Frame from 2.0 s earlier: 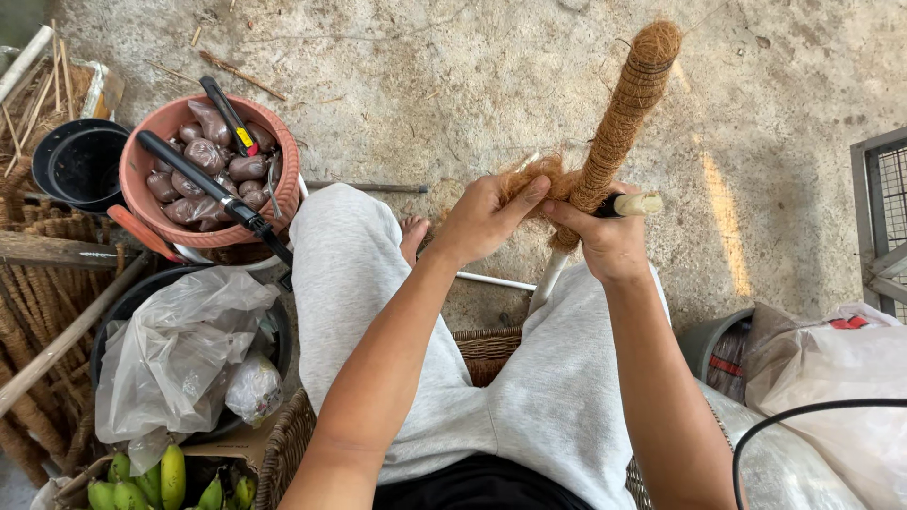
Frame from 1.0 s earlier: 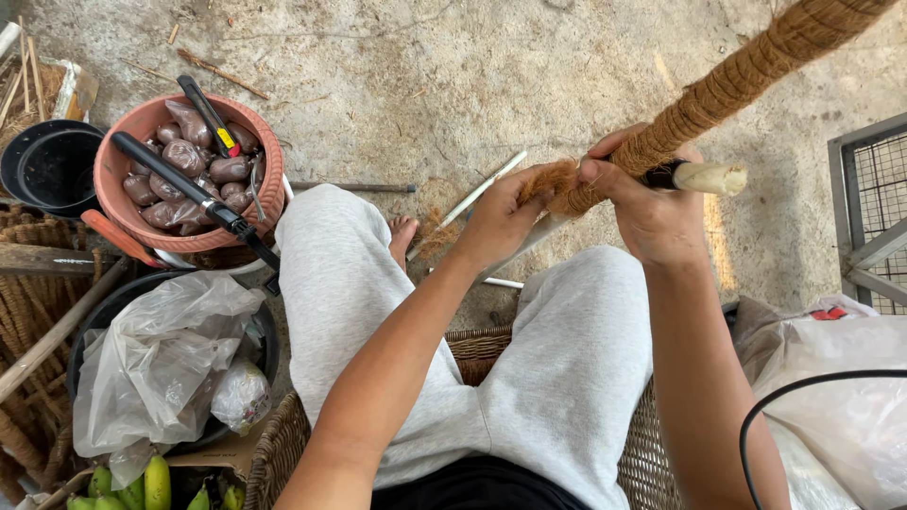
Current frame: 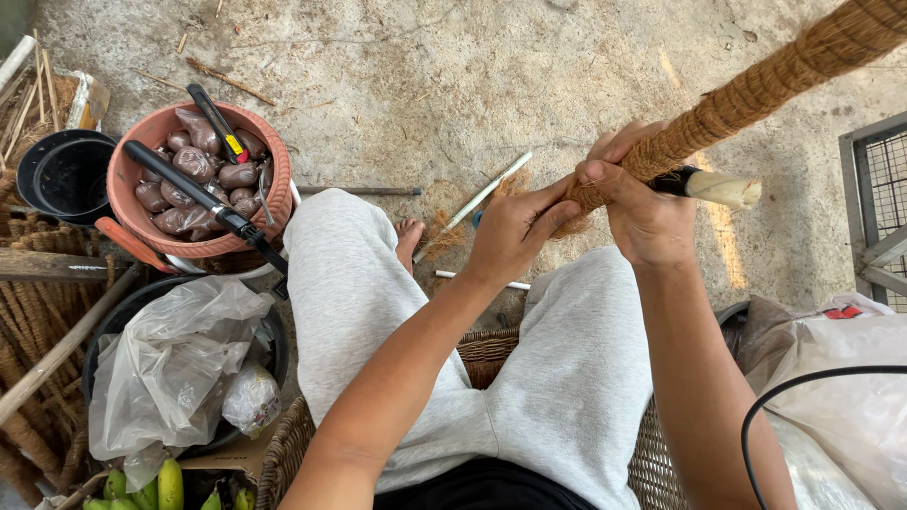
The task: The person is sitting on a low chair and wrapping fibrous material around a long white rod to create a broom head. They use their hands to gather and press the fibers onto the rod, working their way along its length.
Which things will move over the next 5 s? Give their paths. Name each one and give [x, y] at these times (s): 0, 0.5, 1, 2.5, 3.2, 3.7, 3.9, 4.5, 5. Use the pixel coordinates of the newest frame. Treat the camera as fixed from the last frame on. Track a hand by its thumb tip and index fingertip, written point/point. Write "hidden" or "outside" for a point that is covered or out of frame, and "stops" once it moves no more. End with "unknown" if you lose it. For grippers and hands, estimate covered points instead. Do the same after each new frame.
white rod wrapped in brown coir: [652, 156] [653, 153] [626, 157] [605, 139] [609, 144] [583, 177] [611, 192] [647, 241] [577, 166]
black thread spool on cream tube: [703, 184] [710, 178] [673, 178] [650, 160] [651, 171] [714, 171] [711, 166] [645, 133] [659, 228]
left hand: [576, 213]/[578, 183] [606, 226]/[581, 193] [598, 230]/[577, 204] [521, 163]/[550, 209] [535, 196]/[560, 227] [582, 241]/[559, 246] [607, 259]/[573, 265] [620, 284]/[589, 292] [586, 222]/[569, 236]
right hand: [591, 172]/[617, 159] [593, 168]/[618, 158] [577, 169]/[591, 161] [555, 155]/[576, 145] [571, 158]/[578, 173] [643, 173]/[649, 197] [651, 175]/[651, 189] [593, 146]/[626, 176] [617, 234]/[640, 259]

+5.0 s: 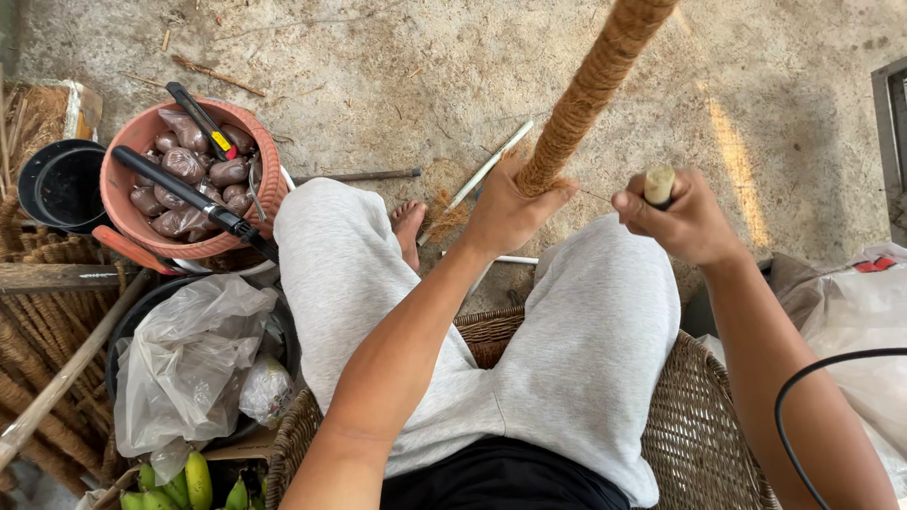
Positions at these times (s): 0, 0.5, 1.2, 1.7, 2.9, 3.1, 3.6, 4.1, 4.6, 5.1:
white rod wrapped in brown coir: [564, 129] [609, 174] [571, 113] [686, 168] [765, 361] [731, 260] [656, 168] [675, 162] [675, 150] [686, 150]
black thread spool on cream tube: [659, 188] [729, 117] [688, 220] [583, 263] [772, 241] [749, 225] [721, 193] [735, 192] [722, 155] [736, 162]
left hand: [578, 190]/[561, 206] [605, 264]/[561, 263] [574, 177]/[553, 192] [621, 194]/[604, 205] [709, 334]/[698, 319] [691, 280]/[675, 270] [645, 227]/[611, 236] [678, 217]/[640, 218] [657, 211]/[640, 190] [636, 197]/[649, 211]
right hand: [613, 199]/[640, 224] [672, 151]/[695, 155] [639, 227]/[681, 253] [627, 240]/[642, 260] [735, 271]/[757, 286] [708, 250]/[706, 254] [682, 199]/[679, 219] [669, 208]/[680, 182] [663, 155]/[682, 179] [672, 179]/[667, 178]

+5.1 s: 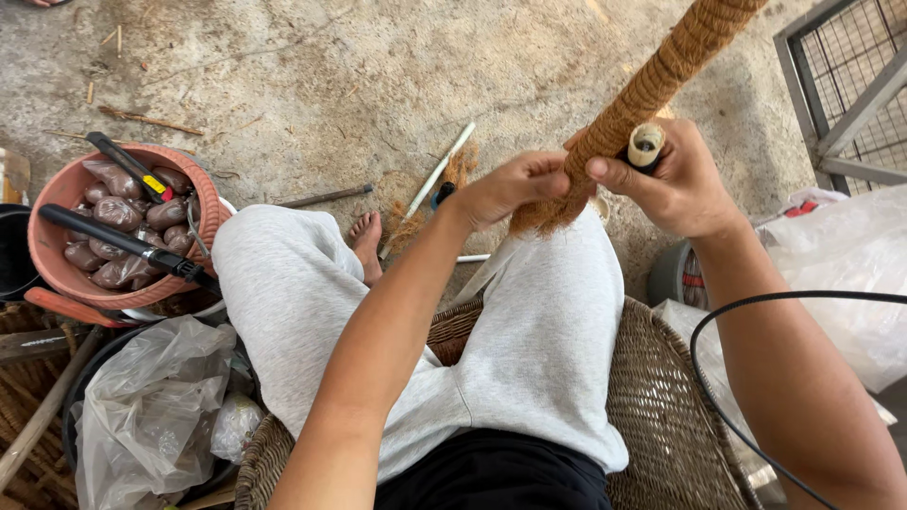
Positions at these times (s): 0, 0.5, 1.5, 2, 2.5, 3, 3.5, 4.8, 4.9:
white rod wrapped in brown coir: [601, 142] [596, 130] [567, 132] [515, 127] [537, 110] [516, 114] [540, 84] [679, 294] [645, 247]
black thread spool on cream tube: [645, 147] [633, 141] [610, 159] [546, 177] [559, 161] [625, 153] [577, 226] [662, 188] [642, 175]
left hand: [563, 191]/[582, 203] [600, 216]/[579, 216] [572, 206]/[566, 194] [524, 204]/[516, 208] [533, 197]/[536, 182] [541, 157]/[519, 188] [551, 131]/[537, 161] [611, 277]/[587, 270] [597, 258]/[578, 259]
right hand: [591, 170]/[589, 170] [582, 166]/[597, 167] [559, 200]/[560, 150] [513, 200]/[517, 186] [525, 182]/[529, 160] [581, 162]/[598, 189] [549, 218]/[571, 222] [638, 229]/[666, 239] [622, 211]/[624, 213]

